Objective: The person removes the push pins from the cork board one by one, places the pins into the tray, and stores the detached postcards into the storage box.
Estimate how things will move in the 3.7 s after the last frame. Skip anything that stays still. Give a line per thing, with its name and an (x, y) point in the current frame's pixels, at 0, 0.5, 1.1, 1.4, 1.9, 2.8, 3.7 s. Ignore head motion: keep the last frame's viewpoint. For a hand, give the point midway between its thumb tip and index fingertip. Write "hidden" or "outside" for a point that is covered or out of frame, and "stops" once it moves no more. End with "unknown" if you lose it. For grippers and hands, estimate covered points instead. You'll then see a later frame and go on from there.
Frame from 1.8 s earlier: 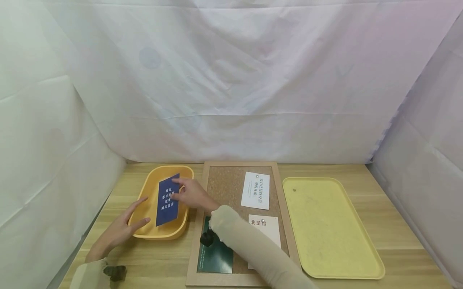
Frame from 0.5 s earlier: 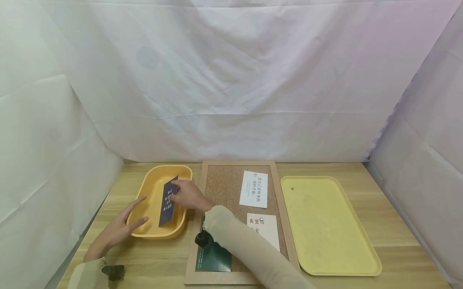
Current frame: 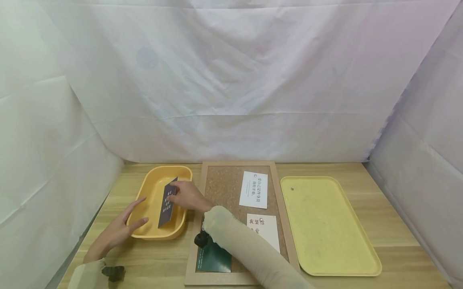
right hand: (166, 192) (167, 193) (169, 194) (169, 194) (169, 194) (171, 190) (195, 183)

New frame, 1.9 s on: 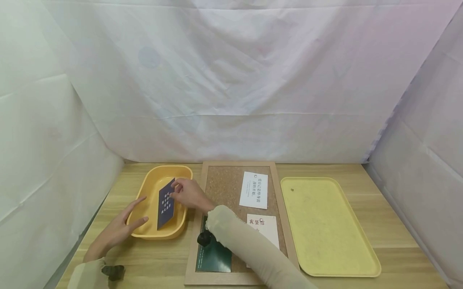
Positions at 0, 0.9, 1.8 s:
right hand: (170, 193) (171, 190) (195, 183)

